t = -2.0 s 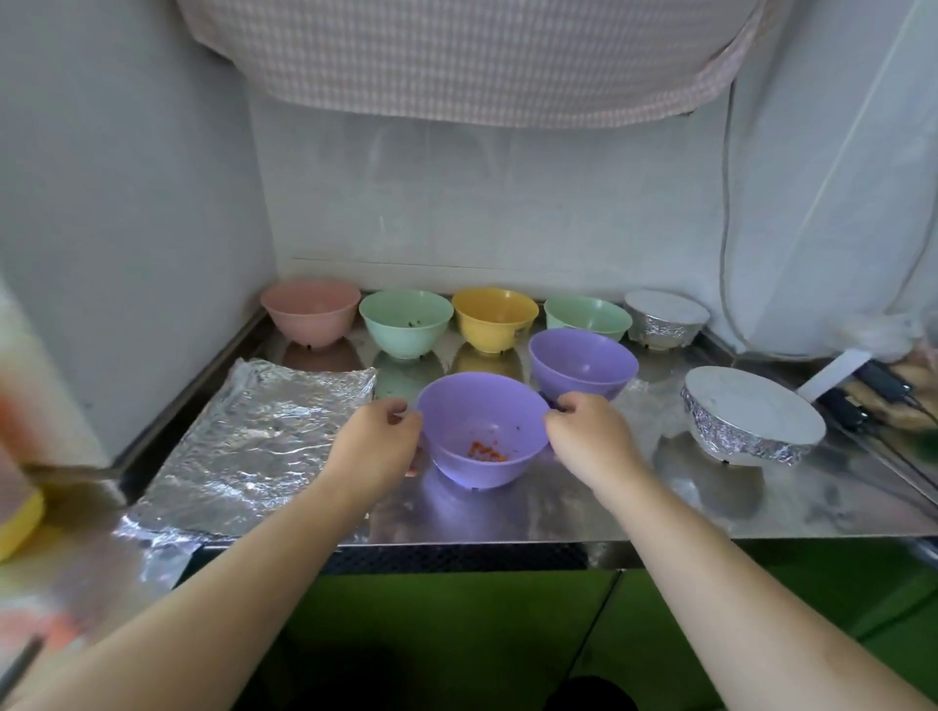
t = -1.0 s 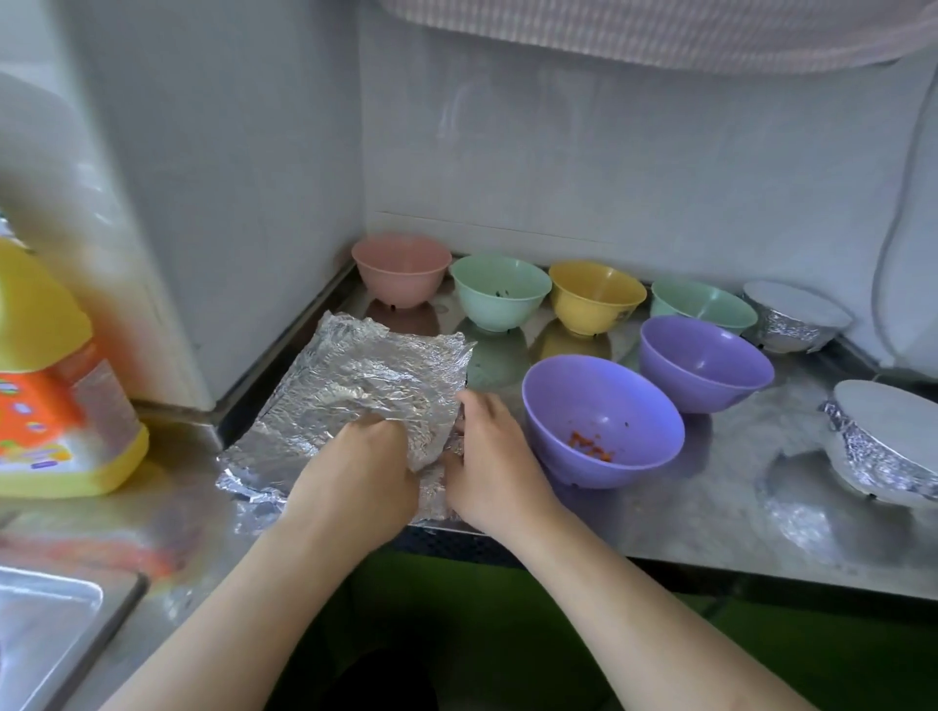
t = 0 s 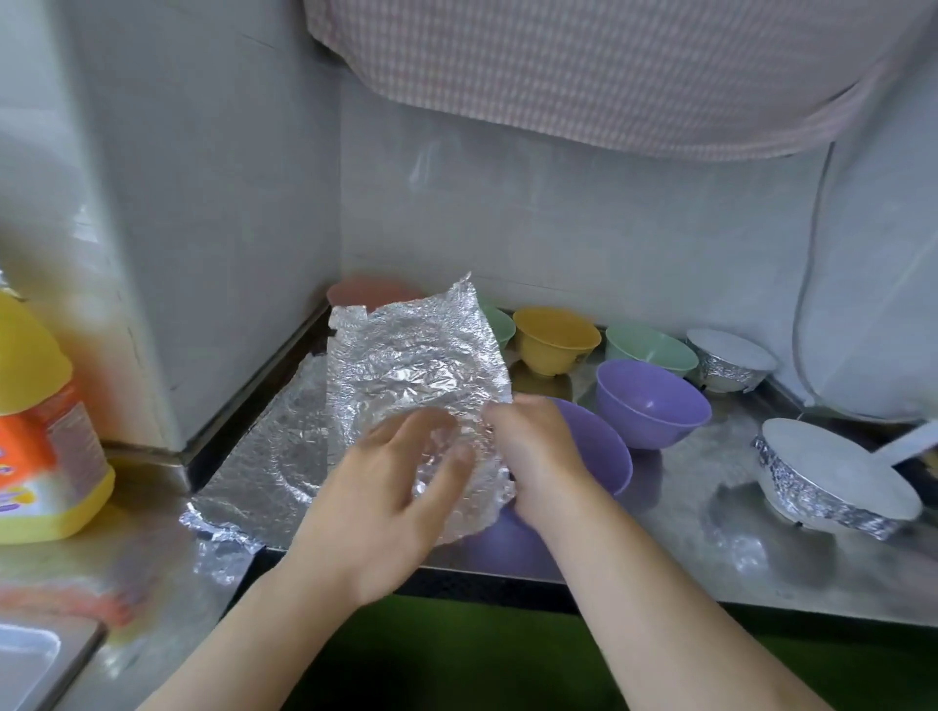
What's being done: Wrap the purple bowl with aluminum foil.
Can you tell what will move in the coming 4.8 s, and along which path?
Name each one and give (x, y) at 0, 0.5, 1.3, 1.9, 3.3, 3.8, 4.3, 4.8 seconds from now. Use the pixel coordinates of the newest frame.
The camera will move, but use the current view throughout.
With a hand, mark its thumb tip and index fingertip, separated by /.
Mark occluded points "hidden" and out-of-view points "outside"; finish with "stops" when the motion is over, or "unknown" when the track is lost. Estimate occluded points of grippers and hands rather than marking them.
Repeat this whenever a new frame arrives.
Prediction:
crinkled aluminum foil sheet: (419, 403) (572, 440) (572, 452) (565, 473) (562, 462) stops
left hand: (466, 448)/(464, 422) (541, 436)/(539, 396) (550, 437)/(535, 414) (562, 438)/(532, 395) (537, 406)/(500, 418) (524, 439)/(509, 450) (560, 418)/(548, 401) (553, 402)/(550, 389)
right hand: (481, 424)/(478, 428) (622, 443)/(610, 444) (593, 431)/(575, 402) (569, 429)/(570, 386) (566, 444)/(584, 398) (572, 427)/(576, 411) (571, 431)/(573, 424) (584, 419)/(574, 403)

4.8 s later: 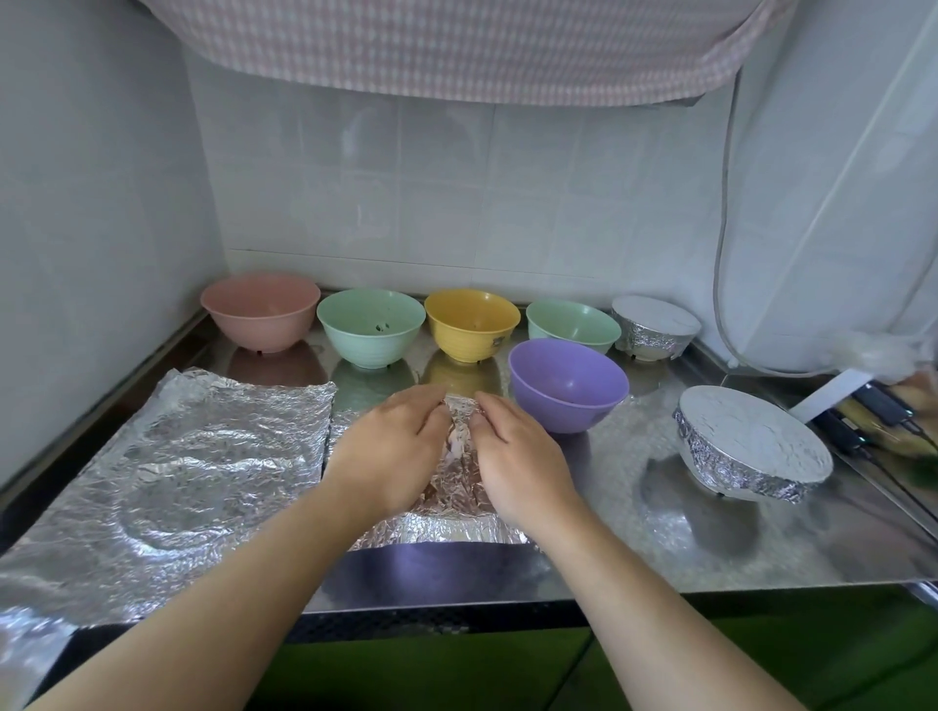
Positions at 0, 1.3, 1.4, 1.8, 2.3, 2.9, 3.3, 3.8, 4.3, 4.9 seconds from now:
crinkled aluminum foil sheet: (456, 468) (459, 471) (458, 472) (478, 478) (459, 478) (460, 472) (461, 470) (472, 472) (463, 471) (481, 471)
left hand: (441, 401)/(447, 384) (439, 453)/(416, 413) (442, 454)/(414, 417) (446, 437)/(419, 404) (441, 422)/(426, 388) (420, 447)/(420, 455) (431, 405)/(425, 387) (444, 430)/(418, 410) (427, 416)/(402, 380) (470, 445)/(438, 406)
right hand: (480, 415)/(476, 396) (459, 417)/(446, 392) (462, 415)/(453, 402) (447, 394)/(449, 380) (466, 402)/(475, 395) (464, 398)/(459, 384) (486, 407)/(473, 407) (455, 399)/(455, 386) (474, 390)/(466, 385) (456, 397)/(446, 388)

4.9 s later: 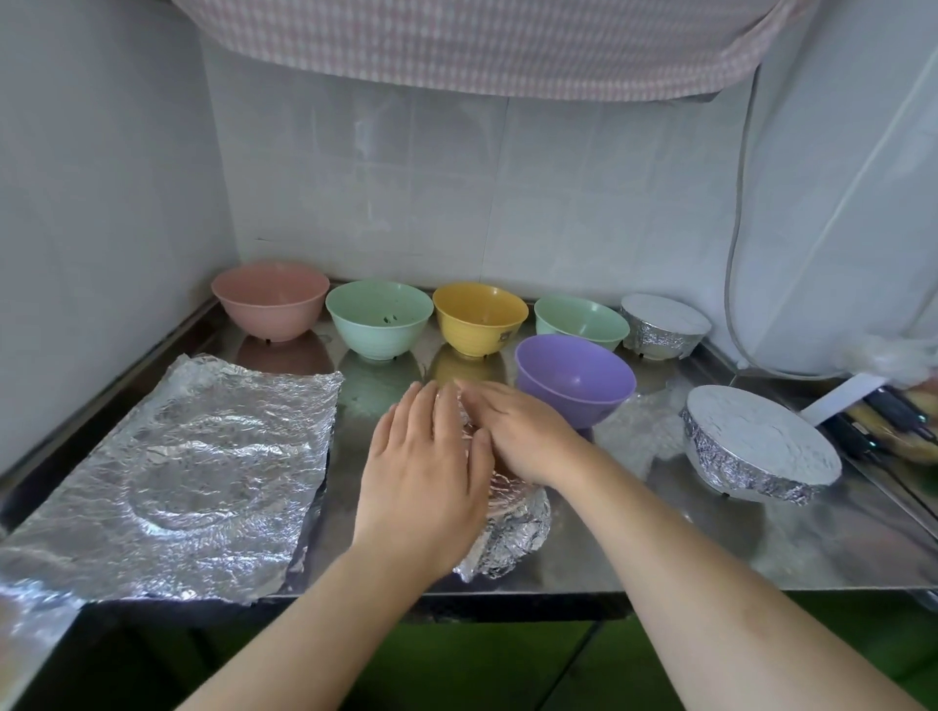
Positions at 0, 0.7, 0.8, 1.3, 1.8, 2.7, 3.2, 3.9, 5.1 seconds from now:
crinkled aluminum foil sheet: (485, 463) (463, 451) (463, 450) (465, 455) (471, 458) (475, 457) (475, 457) (472, 447) (467, 453)
left hand: (475, 437)/(444, 397) (427, 405)/(393, 375) (421, 398)/(395, 373) (439, 409)/(401, 392) (440, 416)/(418, 393) (447, 414)/(424, 385) (447, 420)/(417, 389) (461, 450)/(430, 404) (457, 540)/(426, 402)
right hand: (462, 389)/(453, 380) (482, 383)/(474, 394) (486, 386)/(476, 398) (487, 394)/(482, 377) (484, 392)/(482, 370) (501, 405)/(505, 388) (501, 418)/(521, 381) (490, 449)/(506, 393) (488, 531)/(528, 395)

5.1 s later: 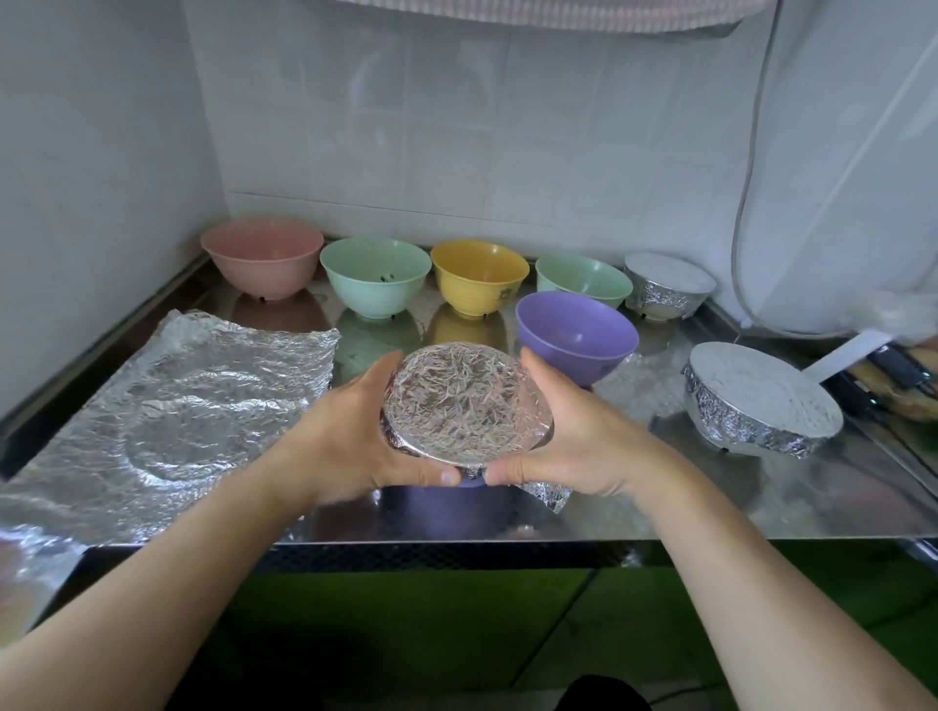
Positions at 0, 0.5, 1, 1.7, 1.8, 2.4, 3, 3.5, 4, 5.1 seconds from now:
left hand: (457, 487)/(424, 354) (481, 500)/(412, 321) (477, 519)/(418, 332) (438, 324)/(456, 339) (431, 323)/(450, 339) (394, 351)/(421, 340) (395, 357)/(403, 342) (478, 481)/(402, 340) (483, 492)/(402, 340) (380, 388)/(401, 350)
right hand: (488, 480)/(529, 348) (480, 487)/(525, 331) (486, 496)/(517, 342) (480, 324)/(470, 351) (482, 321)/(477, 361) (527, 356)/(505, 355) (539, 362)/(514, 354) (492, 489)/(526, 360) (486, 490)/(529, 371) (545, 391)/(521, 363)

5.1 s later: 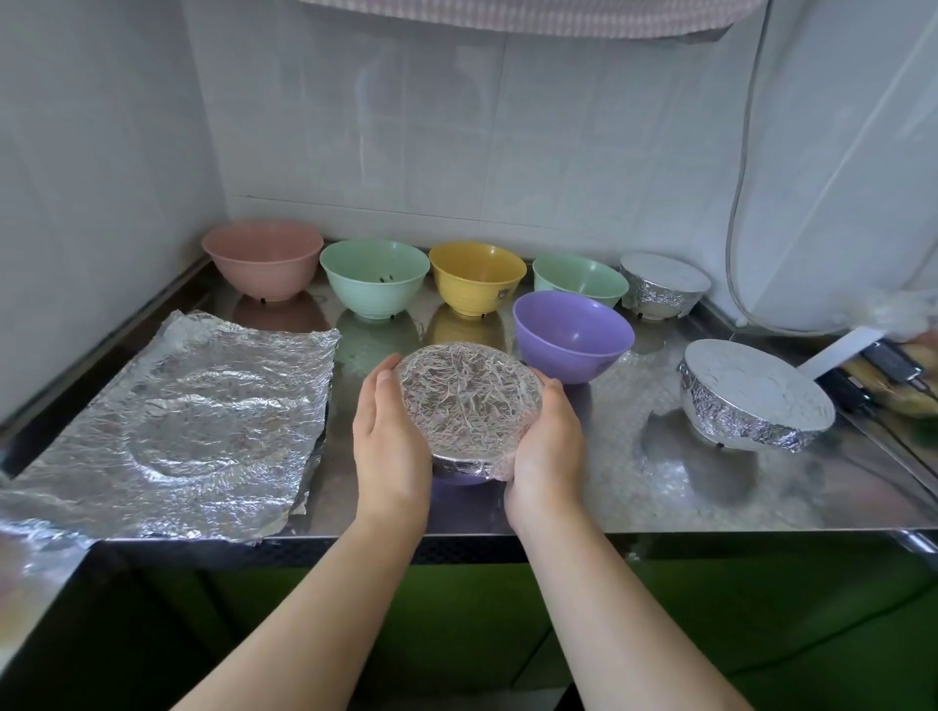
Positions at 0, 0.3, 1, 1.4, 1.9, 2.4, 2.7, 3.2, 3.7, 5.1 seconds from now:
left hand: (380, 384)/(401, 347) (408, 359)/(391, 353) (496, 484)/(406, 351) (500, 478)/(432, 365) (505, 479)/(426, 360) (500, 480)/(428, 365) (503, 476)/(425, 362) (482, 418)/(387, 348) (394, 371)/(395, 352) (455, 458)/(415, 386)
right hand: (542, 387)/(518, 359) (540, 365)/(513, 364) (471, 474)/(508, 383) (482, 510)/(509, 383) (521, 455)/(518, 381) (532, 454)/(547, 481) (516, 470)/(525, 481) (549, 379)/(541, 374) (528, 378)/(508, 372) (493, 345)/(496, 333)

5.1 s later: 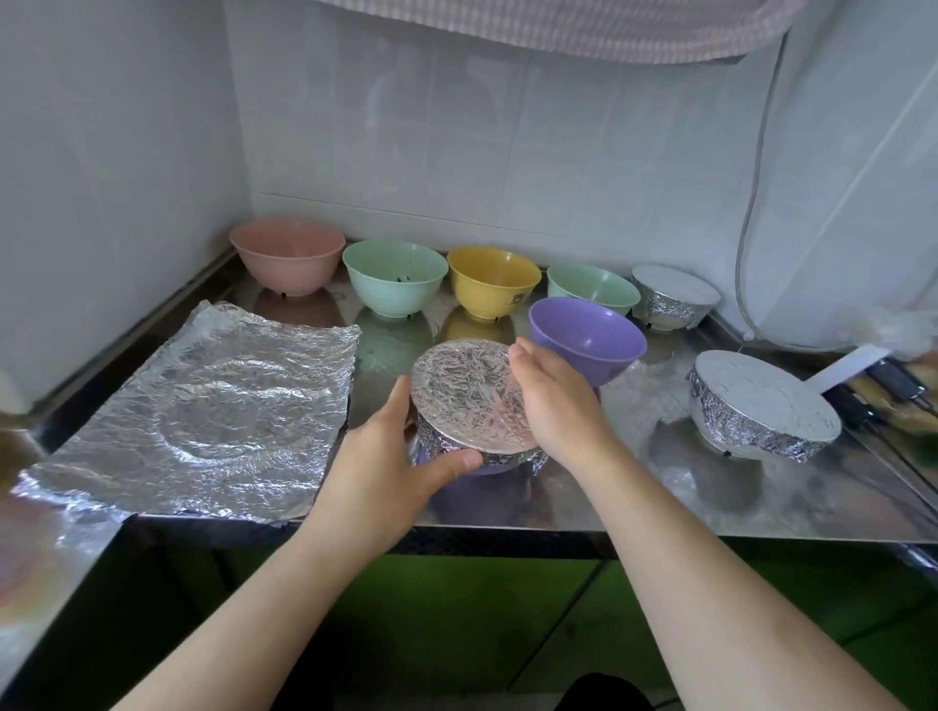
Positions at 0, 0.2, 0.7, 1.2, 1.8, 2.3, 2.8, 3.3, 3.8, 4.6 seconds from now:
purple plastic bowl with red food bits: (476, 415) (474, 416) (472, 414) (472, 414) (472, 414) (479, 412) (484, 413) (484, 412) (486, 415) (504, 418)
crinkled aluminum foil sheet: (476, 396) (474, 397) (471, 397) (471, 397) (472, 396) (479, 395) (485, 397) (485, 393) (487, 390) (505, 395)
left hand: (477, 450)/(439, 381) (465, 455)/(443, 423) (422, 450)/(410, 471) (437, 463)/(435, 473) (499, 448)/(398, 350) (525, 472)/(422, 337) (520, 478)/(422, 338) (522, 449)/(447, 382) (500, 488)/(462, 399) (448, 354)/(451, 334)
right hand: (514, 345)/(515, 335) (515, 348)/(518, 337) (511, 349)/(519, 339) (510, 356)/(522, 341) (516, 357)/(523, 344) (531, 348)/(525, 347) (551, 362)/(536, 360) (562, 380)/(541, 359) (570, 371)/(543, 358) (581, 376)/(553, 364)

